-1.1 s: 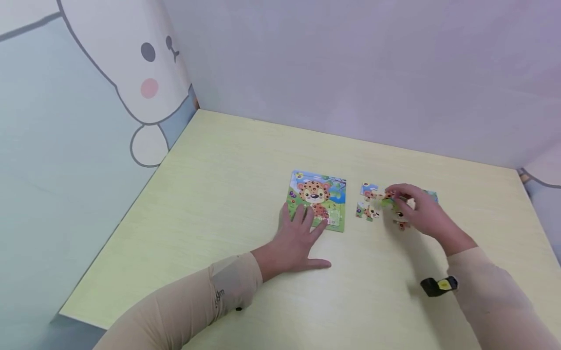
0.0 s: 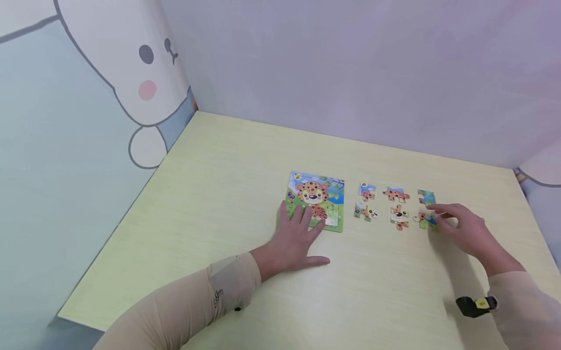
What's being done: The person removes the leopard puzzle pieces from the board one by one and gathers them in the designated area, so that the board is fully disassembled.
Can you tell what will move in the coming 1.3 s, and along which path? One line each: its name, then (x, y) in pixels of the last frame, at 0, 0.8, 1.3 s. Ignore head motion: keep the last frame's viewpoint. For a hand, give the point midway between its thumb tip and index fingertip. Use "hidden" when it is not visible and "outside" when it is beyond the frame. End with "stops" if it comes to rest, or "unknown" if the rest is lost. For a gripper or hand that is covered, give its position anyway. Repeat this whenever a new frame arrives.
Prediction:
left hand: (329, 243) (333, 252) (340, 260)
right hand: (437, 214) (433, 209) (411, 199)

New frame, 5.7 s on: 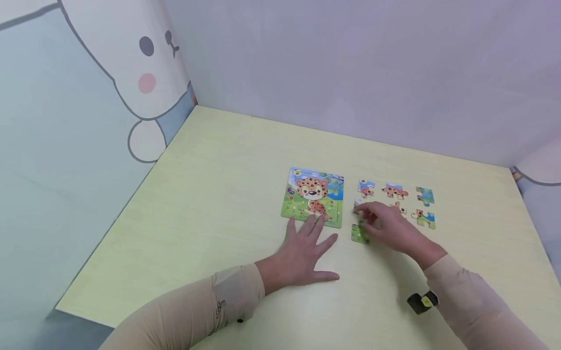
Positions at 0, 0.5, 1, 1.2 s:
right hand: (361, 220) (364, 218) (346, 206) (330, 203)

